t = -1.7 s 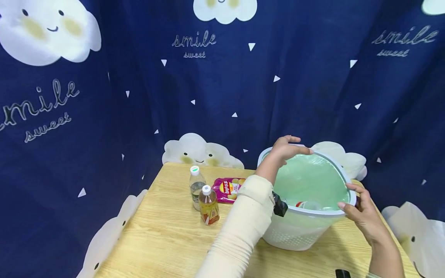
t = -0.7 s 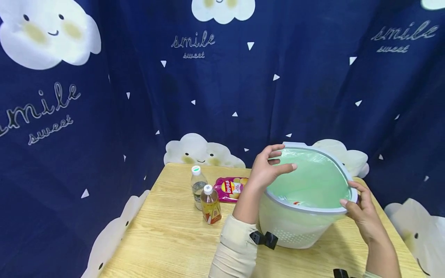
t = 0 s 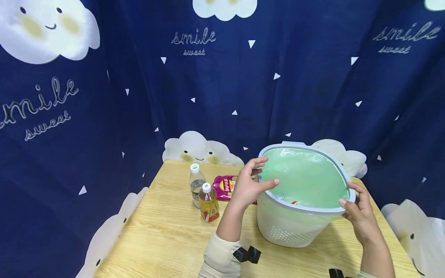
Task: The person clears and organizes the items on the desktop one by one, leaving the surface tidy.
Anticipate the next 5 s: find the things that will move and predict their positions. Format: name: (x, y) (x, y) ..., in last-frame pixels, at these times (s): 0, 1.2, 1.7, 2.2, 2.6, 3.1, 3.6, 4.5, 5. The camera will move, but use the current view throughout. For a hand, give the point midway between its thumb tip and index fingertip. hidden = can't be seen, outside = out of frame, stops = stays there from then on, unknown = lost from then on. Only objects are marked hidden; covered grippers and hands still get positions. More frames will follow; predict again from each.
tea bottle with yellow and red label: (209, 204) (209, 204) (209, 204) (210, 204) (209, 203) (210, 204) (210, 206) (213, 212) (213, 207)
left hand: (274, 170) (228, 198) (212, 200) (206, 196) (208, 195) (210, 194) (208, 197) (209, 201) (207, 198)

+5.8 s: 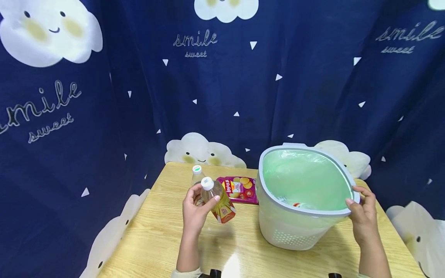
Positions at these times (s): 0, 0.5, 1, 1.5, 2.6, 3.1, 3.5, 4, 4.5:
tea bottle with yellow and red label: (219, 202) (223, 193) (227, 186) (230, 179) (242, 156) (252, 150) (250, 142) (256, 140) (272, 138)
left hand: (213, 191) (216, 183) (220, 175) (225, 167) (240, 140) (250, 132) (251, 124) (261, 121) (279, 118)

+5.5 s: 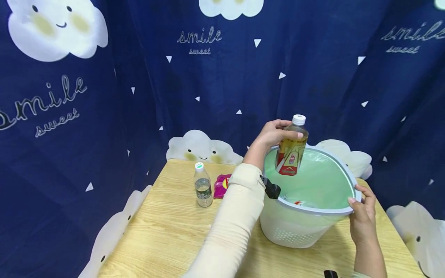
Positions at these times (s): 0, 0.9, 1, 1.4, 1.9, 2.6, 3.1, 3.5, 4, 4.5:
tea bottle with yellow and red label: (291, 148) (291, 165) (291, 165) (290, 197) stops
left hand: (298, 130) (300, 146) (300, 146) (304, 143) (301, 148) (285, 161) (271, 169) (260, 175) (243, 180) (226, 181)

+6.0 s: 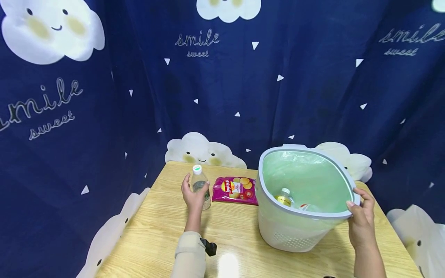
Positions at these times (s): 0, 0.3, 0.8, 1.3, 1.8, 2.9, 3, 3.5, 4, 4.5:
clear water bottle with green label: (200, 188) (201, 187) (201, 194) (202, 202) (209, 203) (224, 187) (224, 186) (229, 180) (237, 165) (247, 150)
left hand: (201, 178) (202, 178) (200, 185) (202, 191) (209, 192) (224, 176) (223, 174) (230, 167) (239, 151) (250, 134)

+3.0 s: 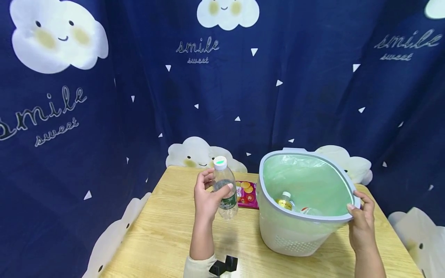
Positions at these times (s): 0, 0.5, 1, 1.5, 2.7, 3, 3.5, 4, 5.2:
clear water bottle with green label: (225, 189) (230, 184) (238, 169) (248, 154) (298, 147) (295, 154) (296, 169) (300, 175) (296, 197)
left hand: (224, 178) (231, 170) (240, 154) (250, 138) (303, 125) (300, 134) (304, 150) (311, 156) (309, 145)

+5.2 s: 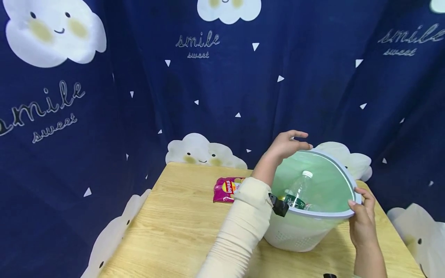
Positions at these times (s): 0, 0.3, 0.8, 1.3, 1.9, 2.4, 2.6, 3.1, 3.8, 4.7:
left hand: (311, 142) (305, 146) (286, 157) (254, 169) (240, 187) (235, 192) (236, 195) (231, 199) (223, 199) (221, 196)

